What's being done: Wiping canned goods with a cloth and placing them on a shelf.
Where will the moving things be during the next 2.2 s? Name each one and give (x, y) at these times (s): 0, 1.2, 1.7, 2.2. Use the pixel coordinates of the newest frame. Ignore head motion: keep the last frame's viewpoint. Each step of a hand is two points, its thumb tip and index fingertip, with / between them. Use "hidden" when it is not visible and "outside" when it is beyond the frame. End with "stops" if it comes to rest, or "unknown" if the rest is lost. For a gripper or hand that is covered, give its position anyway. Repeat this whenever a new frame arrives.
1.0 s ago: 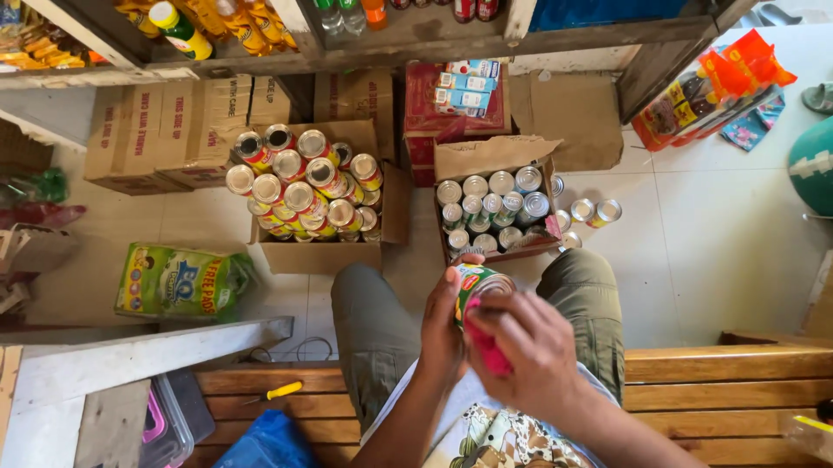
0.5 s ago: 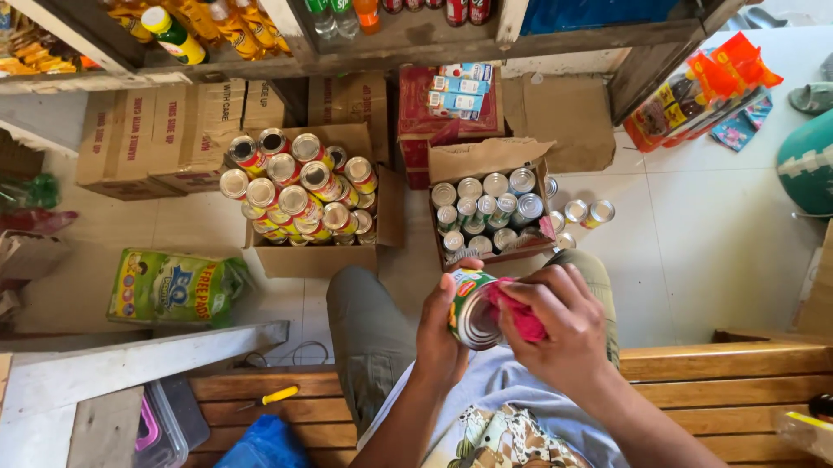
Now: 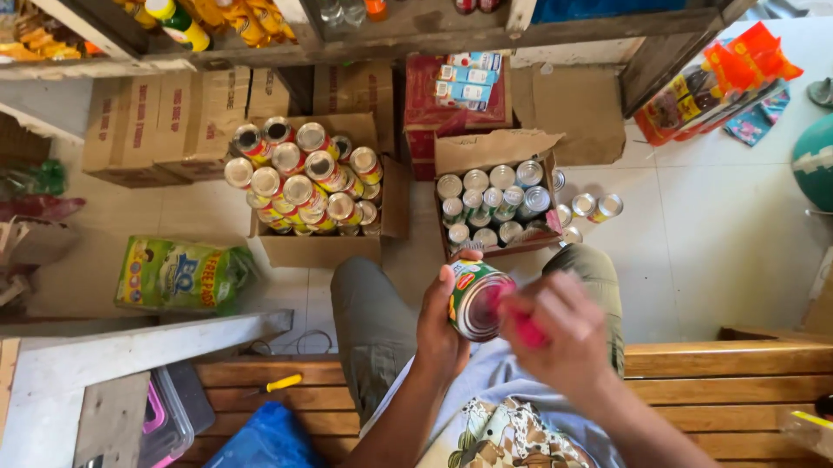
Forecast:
pink cloth: (518, 320) (490, 338) (482, 345) (514, 337)
left hand: (444, 271)/(476, 256) (450, 278)/(476, 260) (441, 269)/(471, 254) (430, 261)/(467, 249)
right hand: (499, 315)/(504, 309) (472, 327)/(472, 311) (466, 339)/(463, 324) (497, 333)/(494, 315)

